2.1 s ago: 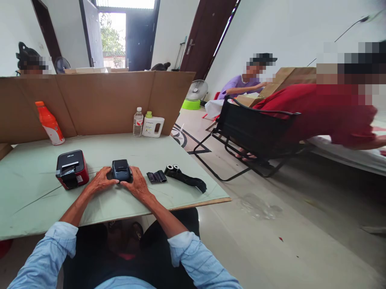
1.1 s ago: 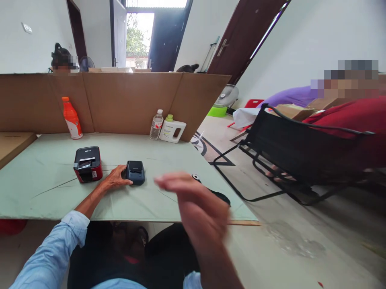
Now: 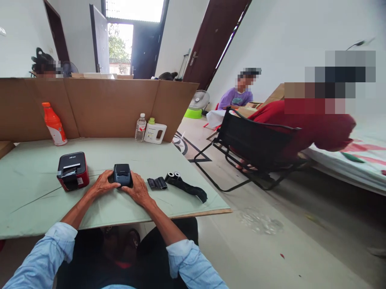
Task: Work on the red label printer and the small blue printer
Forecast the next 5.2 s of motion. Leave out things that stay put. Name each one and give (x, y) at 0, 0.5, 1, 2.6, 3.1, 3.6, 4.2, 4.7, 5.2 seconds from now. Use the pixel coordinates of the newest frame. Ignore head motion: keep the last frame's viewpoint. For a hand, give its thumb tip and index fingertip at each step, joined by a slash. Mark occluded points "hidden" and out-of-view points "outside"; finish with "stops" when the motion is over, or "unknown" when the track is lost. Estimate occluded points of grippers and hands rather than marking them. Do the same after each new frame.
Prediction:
left hand: (120, 184)/(119, 173) (119, 177)/(116, 168) (120, 171)/(115, 167) unknown

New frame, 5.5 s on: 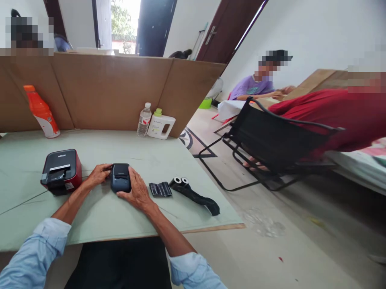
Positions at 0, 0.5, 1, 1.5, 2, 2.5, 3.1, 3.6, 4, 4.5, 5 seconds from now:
black ribbon cartridge: (160, 189) (160, 189) (160, 189) (160, 189) (160, 189) (160, 189) (160, 189) (154, 185) (160, 187) (161, 186) (160, 192)
left hand: (111, 173)/(114, 165) (113, 174)/(116, 164) (114, 175)/(118, 165) (112, 173)/(120, 162) (115, 167)/(120, 159) (117, 162)/(120, 160) (119, 164)/(120, 160) (114, 169)/(118, 160) (129, 174)/(136, 167) (150, 188)/(154, 187) (147, 196)/(151, 192)
right hand: (118, 193)/(128, 166) (119, 194)/(129, 167) (120, 195)/(130, 166) (119, 193)/(129, 166) (119, 189)/(132, 164) (119, 189)/(131, 165) (138, 182)/(141, 169) (147, 188)/(152, 184) (176, 192)/(171, 189) (169, 194)/(171, 186) (170, 188)/(176, 178)

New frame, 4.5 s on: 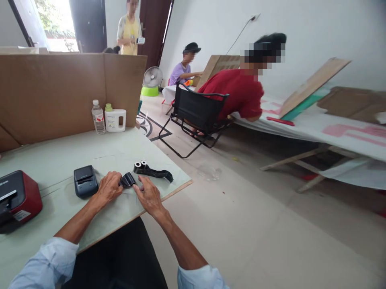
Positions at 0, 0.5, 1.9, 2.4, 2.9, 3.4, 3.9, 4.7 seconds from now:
black ribbon cartridge: (127, 181) (126, 186) (119, 195) (115, 203) (106, 208) stops
left hand: (119, 186)/(122, 183) (116, 194)/(120, 189) (115, 188)/(117, 188) (85, 189)/(86, 180) (81, 185)/(83, 172) (80, 184)/(84, 174) (80, 182)/(84, 172) (79, 178)/(83, 170)
right hand: (135, 185)/(136, 177) (135, 179)/(138, 168) (128, 185)/(125, 179) (121, 193)/(111, 193) (125, 188)/(113, 185) (95, 187)/(90, 182) (93, 187)/(89, 184) (90, 185)/(93, 187)

